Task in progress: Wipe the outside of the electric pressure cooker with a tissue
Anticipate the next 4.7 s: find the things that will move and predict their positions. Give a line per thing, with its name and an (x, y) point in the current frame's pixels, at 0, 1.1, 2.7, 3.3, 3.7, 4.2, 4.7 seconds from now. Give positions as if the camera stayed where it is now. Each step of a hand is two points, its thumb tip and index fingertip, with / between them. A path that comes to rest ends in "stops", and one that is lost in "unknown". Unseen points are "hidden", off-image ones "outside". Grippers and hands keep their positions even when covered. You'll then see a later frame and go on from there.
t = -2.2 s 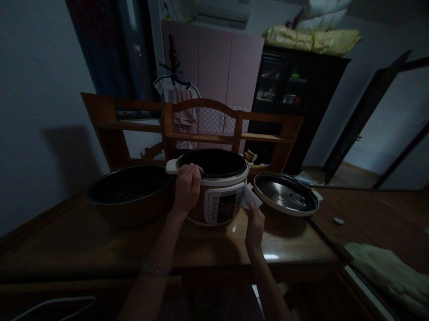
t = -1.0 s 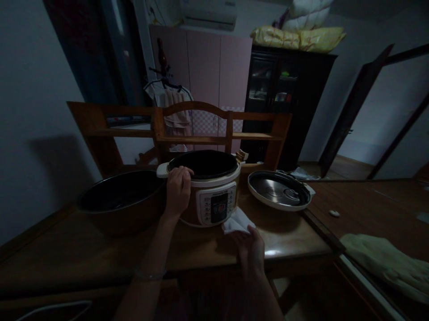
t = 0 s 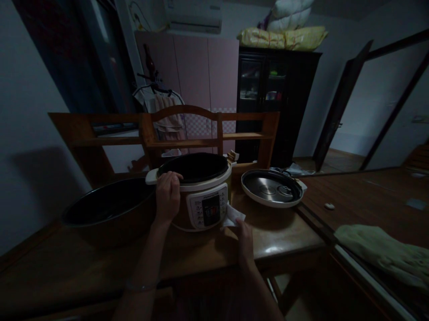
white tissue: hidden (234, 195) hidden (226, 203) (211, 211) (188, 213) (189, 218)

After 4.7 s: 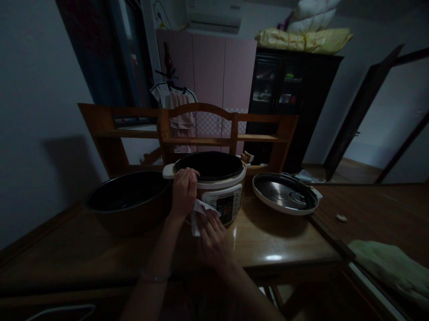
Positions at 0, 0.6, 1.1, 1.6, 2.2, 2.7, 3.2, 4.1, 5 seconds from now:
white tissue: (202, 215) (204, 225) (208, 234) (229, 194) (227, 210) (226, 225) (224, 237) (225, 238) (246, 205)
right hand: (202, 236)/(195, 216) (206, 247)/(197, 227) (210, 259)/(201, 236) (230, 216)/(226, 193) (228, 231)/(224, 208) (228, 245)/(222, 221) (227, 259)/(221, 234) (225, 258)/(220, 236) (248, 209)/(241, 204)

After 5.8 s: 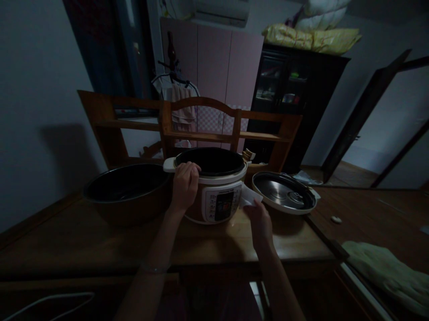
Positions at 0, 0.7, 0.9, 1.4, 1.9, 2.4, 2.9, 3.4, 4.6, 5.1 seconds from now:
white tissue: (250, 196) (245, 204) (245, 210) (247, 200) (245, 207) (246, 202) (245, 204) (247, 201) (275, 222) hidden
left hand: (195, 168)/(201, 175) (196, 168)/(202, 175) (196, 168)/(202, 175) (196, 168)/(202, 175) (196, 168)/(201, 175) (196, 168)/(201, 175) (196, 168)/(201, 174) (196, 168)/(201, 174) (201, 165)/(204, 173) (224, 168)/(221, 179)
right hand: (254, 200)/(250, 199) (249, 210)/(242, 208) (249, 211)/(243, 211) (250, 208)/(243, 205) (249, 214)/(241, 215) (247, 209)/(241, 204) (250, 214)/(243, 210) (249, 207)/(242, 204) (283, 228)/(273, 228) unknown

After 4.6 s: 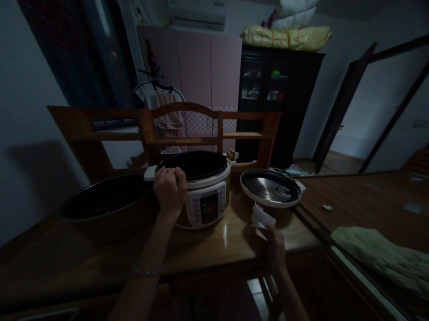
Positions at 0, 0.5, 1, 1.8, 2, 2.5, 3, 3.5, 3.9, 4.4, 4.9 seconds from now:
white tissue: (261, 218) hidden hidden (261, 218) (248, 206) (193, 194) (170, 202) (207, 201) (245, 192) (226, 192) (231, 203)
left hand: (179, 170)/(185, 178) (203, 171)/(203, 182) (199, 171)/(200, 182) (179, 172)/(188, 179) (174, 169)/(188, 174) (162, 176)/(176, 173) (150, 173)/(175, 175) (152, 173)/(175, 176) (157, 173)/(176, 175) stops

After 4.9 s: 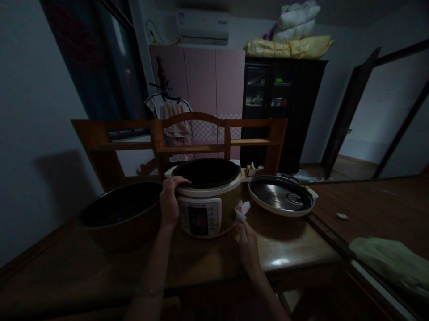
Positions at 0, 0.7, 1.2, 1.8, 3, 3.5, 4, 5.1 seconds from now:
white tissue: (242, 211) (245, 193) (245, 207) hidden (241, 219) (244, 205) (245, 197) (243, 207)
right hand: (240, 222)/(236, 209) (244, 198)/(237, 190) (246, 209)/(237, 209) unknown

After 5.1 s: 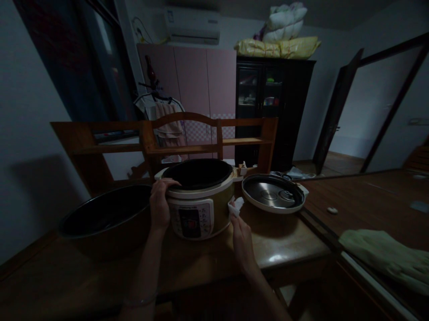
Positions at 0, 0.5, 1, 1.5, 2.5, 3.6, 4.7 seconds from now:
white tissue: (235, 207) (243, 196) (234, 208) (241, 206) (236, 194) (225, 214) (229, 211)
right hand: (234, 215)/(228, 205) (242, 203)/(236, 195) (232, 216)/(230, 204) (239, 216)/(235, 207) (233, 203)/(232, 189) (223, 231)/(224, 211) (227, 230)/(225, 211)

